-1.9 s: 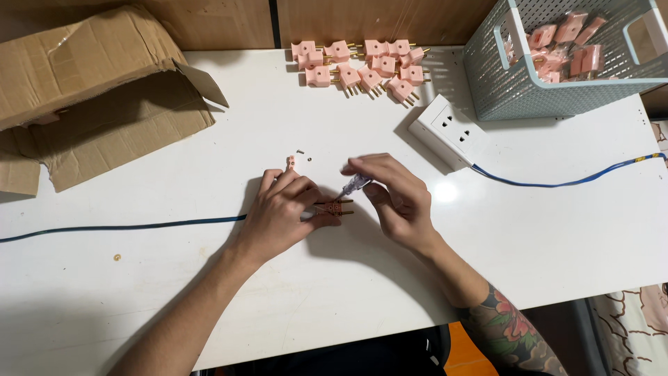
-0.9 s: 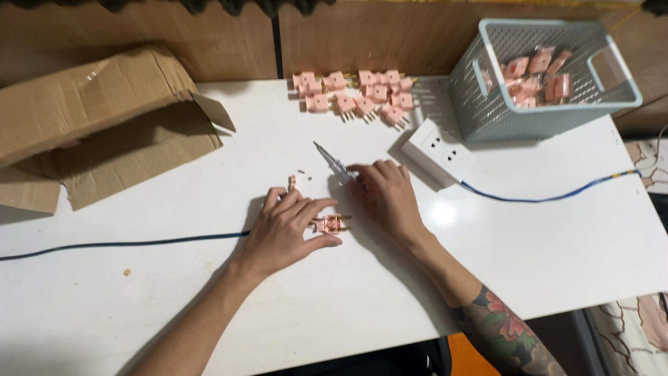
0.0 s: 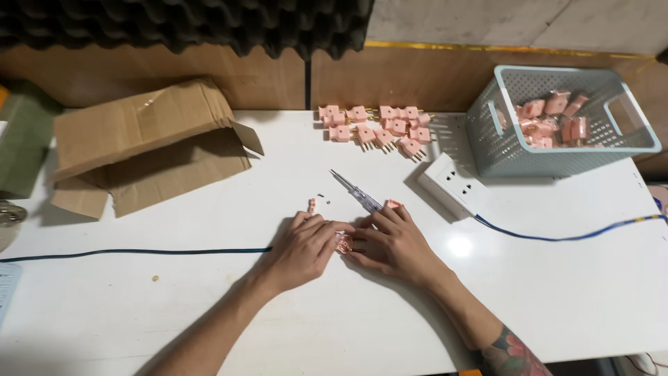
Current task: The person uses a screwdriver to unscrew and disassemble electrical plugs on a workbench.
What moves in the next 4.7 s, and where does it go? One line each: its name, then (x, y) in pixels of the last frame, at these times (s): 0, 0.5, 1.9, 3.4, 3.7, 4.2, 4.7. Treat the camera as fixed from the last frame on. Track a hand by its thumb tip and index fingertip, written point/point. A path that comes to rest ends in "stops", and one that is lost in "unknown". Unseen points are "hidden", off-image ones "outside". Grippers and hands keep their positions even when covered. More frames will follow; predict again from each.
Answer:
blue cable with stripped end: (138, 251) (151, 245) (160, 241) (103, 280) (177, 238) stops
left hand: (338, 235)/(351, 227) (337, 234)/(353, 226) (333, 228)/(347, 223) (321, 221)/(343, 224) (260, 190)/(288, 178) (314, 200)/(321, 190) (344, 239)/(355, 227)
right hand: (345, 259)/(351, 236) (346, 255)/(349, 233) (349, 256)/(345, 232) (356, 237)/(358, 237) (363, 224)/(366, 226) (361, 222)/(360, 222) (354, 233)/(346, 238)

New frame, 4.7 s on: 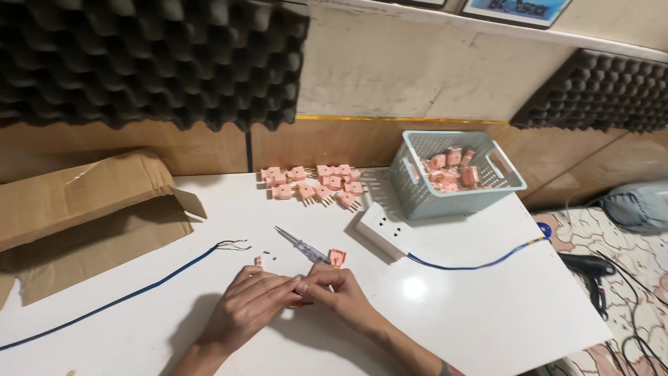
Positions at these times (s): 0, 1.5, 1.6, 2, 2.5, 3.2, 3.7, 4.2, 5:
left hand: (290, 293)/(299, 279) (286, 278)/(291, 274) (295, 283)/(298, 278) (301, 285)/(308, 285) (296, 295)/(300, 291) (292, 311)/(293, 295) (291, 309)/(286, 304) (295, 309)/(292, 307) (298, 309)/(293, 307)
right hand: (300, 286)/(293, 292) (309, 308)/(310, 301) (311, 307)/(310, 301) (311, 296)/(311, 292) (311, 298)/(307, 293) (310, 307)/(302, 304) (307, 303)/(303, 301) (312, 307)/(307, 305) (311, 308)/(306, 307)

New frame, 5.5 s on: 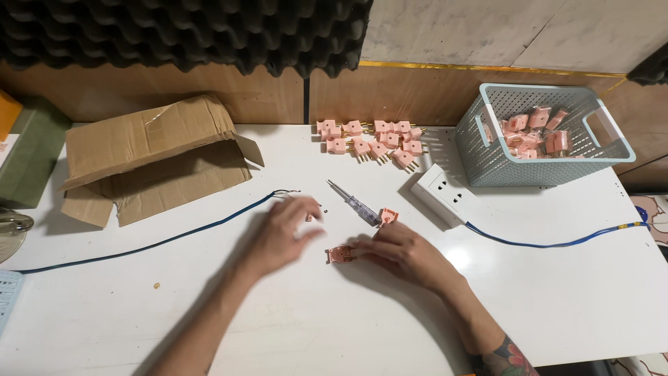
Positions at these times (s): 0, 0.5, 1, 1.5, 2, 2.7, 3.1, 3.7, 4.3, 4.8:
clear-handled screwdriver: (354, 203) (355, 204) (360, 204) (386, 229) (371, 234) (373, 238) (371, 238) (362, 242) (369, 236) (372, 245)
small pink cable clamp: (309, 216) (341, 235) (329, 251) hidden hidden hidden hidden hidden hidden hidden
left hand: (321, 234)/(317, 219) (345, 248)/(333, 235) (349, 259)/(343, 248) (350, 262)/(345, 243) (340, 259)/(345, 237) (352, 260)/(345, 239) (350, 260)/(345, 237) (347, 260)/(346, 238) (355, 261)/(355, 237) (347, 266)/(349, 245)
right hand: (364, 256)/(357, 247) (378, 216)/(381, 202) (373, 216)/(376, 204) (407, 224)/(401, 212) (379, 234)/(376, 221) (375, 242)/(377, 228) (373, 244)/(377, 230) (368, 247)/(363, 219) (361, 237)/(365, 217) (377, 250)/(360, 229)

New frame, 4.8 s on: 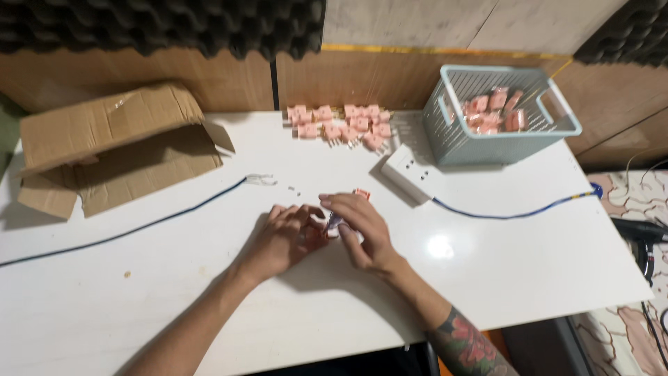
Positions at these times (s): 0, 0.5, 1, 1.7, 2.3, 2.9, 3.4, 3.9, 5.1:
clear-handled screwdriver: (334, 219) (337, 216) (353, 215) (360, 184) stops
pink plug body with brass prongs: (316, 235) (319, 235) (321, 235) (320, 229) (324, 223) (315, 227) (315, 225) (302, 205) (286, 198)
pink plug cover: (361, 195) (361, 195) (361, 195) (361, 195) (327, 223) (322, 229) (318, 227) (306, 207) (292, 199)
left hand: (318, 246)/(318, 227) (312, 247)/(326, 218) (327, 244)/(325, 221) (322, 238)/(322, 217) (319, 229)/(319, 206) (304, 243)/(310, 207) (308, 231)/(312, 210) (297, 212)/(293, 204) (279, 198)/(278, 207)
right hand: (340, 224)/(323, 205) (335, 225)/(332, 212) (357, 212)/(360, 199) (389, 226)/(360, 183) (329, 227)/(322, 214) (321, 238)/(317, 221) (318, 242)/(316, 220) (320, 211)/(319, 193) (311, 190)/(314, 195)

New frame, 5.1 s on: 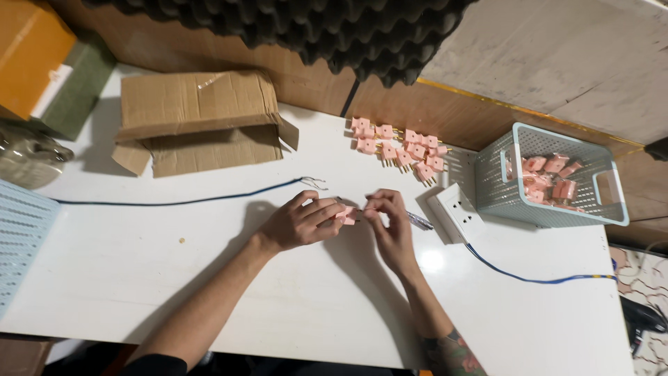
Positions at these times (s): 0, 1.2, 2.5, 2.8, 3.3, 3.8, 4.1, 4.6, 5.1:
clear-handled screwdriver: (415, 218) (415, 218) (415, 218) (415, 218) (411, 216) (387, 233) (387, 234) (379, 232) (386, 239)
pink plug body with brass prongs: (347, 216) (332, 193) (346, 191) (344, 193) (341, 188) (346, 196) (348, 198) stops
pink plug cover: (347, 214) (331, 191) (344, 191) (342, 193) (339, 187) (342, 196) (344, 198) stops
left hand: (341, 215)/(337, 222) (323, 190)/(328, 185) (347, 201)/(347, 194) (345, 203)/(342, 198) (339, 198)/(337, 195) (340, 203)/(337, 201) (344, 206)/(340, 206) (347, 210)/(342, 205) (350, 213)/(342, 206)
right hand: (365, 209)/(365, 213) (344, 200)/(346, 195) (353, 201)/(349, 197) (352, 198)/(360, 186) (415, 226)/(419, 218) (387, 244)/(392, 235) (387, 244)/(392, 235) (390, 245)/(382, 237) (385, 247)/(383, 238)

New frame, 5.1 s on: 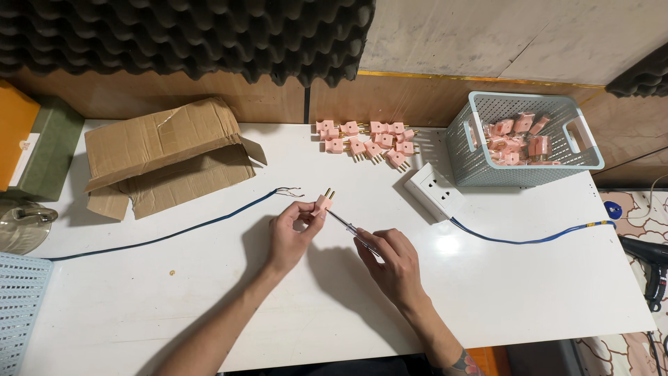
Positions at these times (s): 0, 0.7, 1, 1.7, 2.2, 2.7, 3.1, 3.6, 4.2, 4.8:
clear-handled screwdriver: (357, 233) (356, 233) (359, 238) (366, 260) (372, 271) hidden hidden hidden hidden (369, 281)
pink plug body with brass prongs: (324, 204) (329, 207) (329, 208) (341, 237) (346, 260) (354, 280) (353, 279) (353, 278) (353, 273) (350, 261)
pink plug cover: (323, 204) (328, 207) (328, 208) (340, 237) (344, 261) (352, 280) (351, 279) (351, 278) (351, 273) (348, 262)
left hand: (324, 215)/(317, 210) (323, 214)/(327, 213) (323, 217)/(325, 214) (342, 246)/(337, 241) (337, 265)/(335, 265) (341, 282)/(341, 283) (340, 280)/(340, 285) (339, 280)/(337, 285) (332, 281)/(339, 276) (335, 267)/(340, 265)
right hand: (362, 241)/(357, 232) (364, 246)/(361, 236) (361, 248)/(362, 237) (367, 270)/(375, 261) (371, 275)/(376, 271) (374, 282)/(367, 288) (387, 278)/(374, 287) (365, 302)/(377, 286) (368, 284)/(365, 286) (372, 282)/(365, 281)

